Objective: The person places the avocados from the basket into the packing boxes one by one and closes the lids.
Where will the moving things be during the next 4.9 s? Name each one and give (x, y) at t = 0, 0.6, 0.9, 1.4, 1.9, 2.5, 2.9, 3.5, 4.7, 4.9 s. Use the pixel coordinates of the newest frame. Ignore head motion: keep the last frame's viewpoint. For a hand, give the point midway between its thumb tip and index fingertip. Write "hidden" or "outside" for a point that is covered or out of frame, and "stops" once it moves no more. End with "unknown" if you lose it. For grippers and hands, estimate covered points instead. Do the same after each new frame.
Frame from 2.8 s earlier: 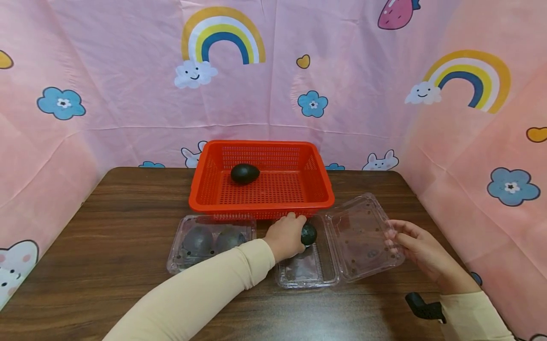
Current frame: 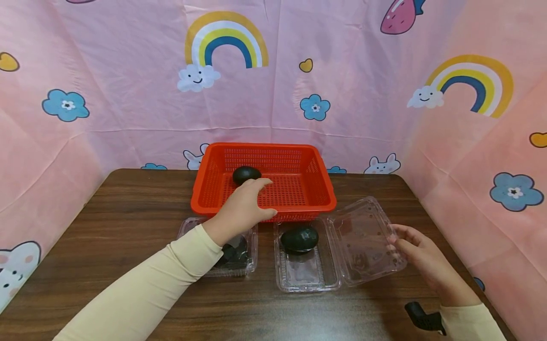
left hand: (265, 197) (256, 185) (252, 179) (245, 170) (240, 164) (235, 157) (234, 153) (234, 148) (235, 141) (236, 141)

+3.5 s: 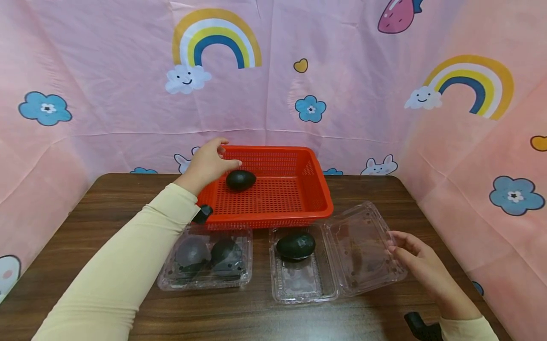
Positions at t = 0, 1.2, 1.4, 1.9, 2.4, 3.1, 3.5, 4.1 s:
left hand: (227, 152) (228, 144) (228, 145) (229, 147) (230, 152) (230, 159) (229, 165) (235, 169)

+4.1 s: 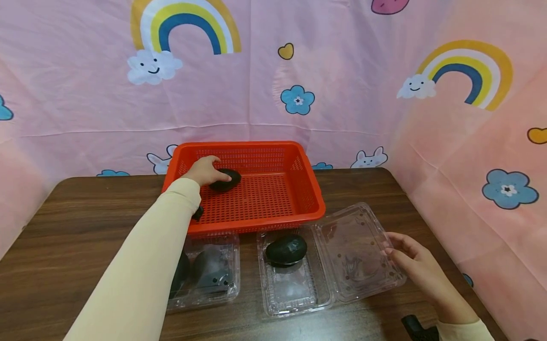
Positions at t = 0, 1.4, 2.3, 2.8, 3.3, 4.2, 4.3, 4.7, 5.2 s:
dark green avocado: (225, 180) (225, 178) (225, 179) (227, 177) (225, 174) (231, 164) stops

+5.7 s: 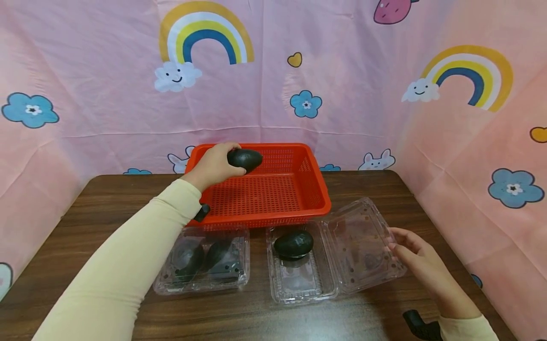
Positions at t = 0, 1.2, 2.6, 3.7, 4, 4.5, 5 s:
dark green avocado: (245, 160) (247, 167) (262, 196) (279, 231) (287, 245) (293, 257) (295, 263)
left hand: (235, 161) (238, 169) (253, 198) (271, 233) (277, 246) (283, 258) (284, 264)

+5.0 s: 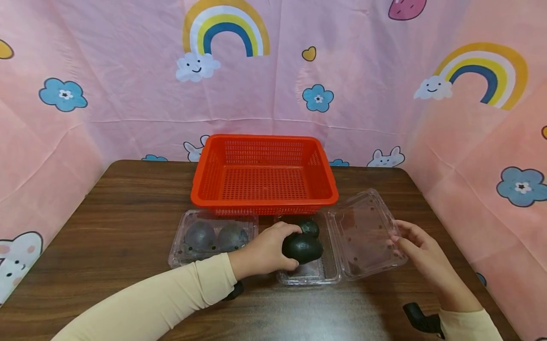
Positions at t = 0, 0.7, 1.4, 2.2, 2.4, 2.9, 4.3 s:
dark green avocado: (302, 248) (306, 254) (308, 256) (309, 259) stops
left hand: (291, 248) (295, 253) (298, 256) (300, 259) stops

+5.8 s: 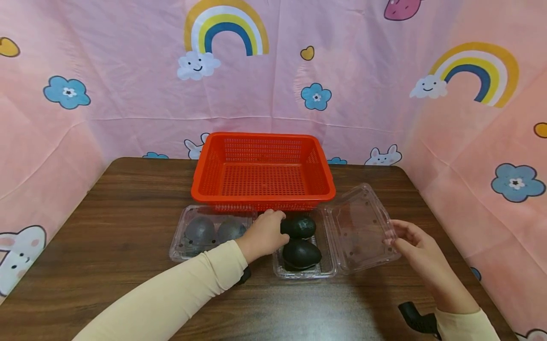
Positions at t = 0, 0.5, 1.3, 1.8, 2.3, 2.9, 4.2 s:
dark green avocado: (298, 226) (298, 226) (304, 235) (305, 238) (305, 237) (305, 242) (308, 249)
dark green avocado: (302, 254) (302, 254) (312, 262) (313, 266) (313, 264) (318, 269) (326, 273)
clear plastic clamshell box: (333, 234) (333, 235) (341, 240) (341, 241) (340, 241) (338, 244) (330, 253)
left hand: (278, 228) (273, 221) (274, 223) (275, 223) (273, 222) (273, 227) (273, 241)
right hand: (378, 228) (378, 228) (383, 226) (385, 226) (384, 232) (381, 231) (359, 242)

